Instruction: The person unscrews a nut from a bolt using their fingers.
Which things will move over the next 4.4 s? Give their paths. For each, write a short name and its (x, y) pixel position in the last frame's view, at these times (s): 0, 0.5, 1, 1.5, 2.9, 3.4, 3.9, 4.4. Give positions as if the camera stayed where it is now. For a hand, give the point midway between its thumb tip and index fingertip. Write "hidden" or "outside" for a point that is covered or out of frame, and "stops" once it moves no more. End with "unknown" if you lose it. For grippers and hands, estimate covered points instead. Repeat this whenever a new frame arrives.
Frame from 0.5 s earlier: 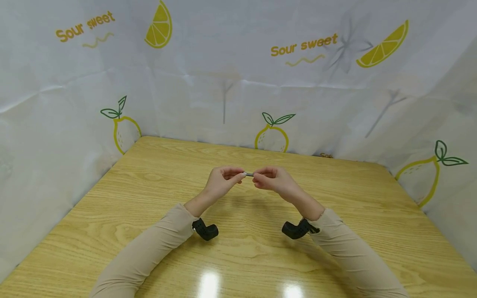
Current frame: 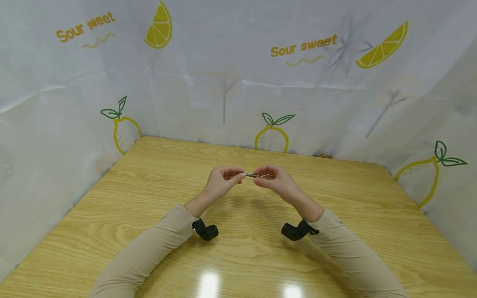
metal bolt: (249, 175) (249, 175) (250, 175) (249, 175) (249, 175) (245, 177) (241, 181) (238, 185)
small metal nut: (256, 175) (257, 175) (258, 175) hidden (258, 176) (266, 180) (274, 186) (276, 191)
left hand: (250, 174) (250, 174) (250, 174) (250, 174) (249, 173) (245, 176) (242, 180) (241, 184)
right hand: (260, 178) (260, 176) (259, 177) (259, 175) (262, 178) (269, 181) (278, 187) (281, 193)

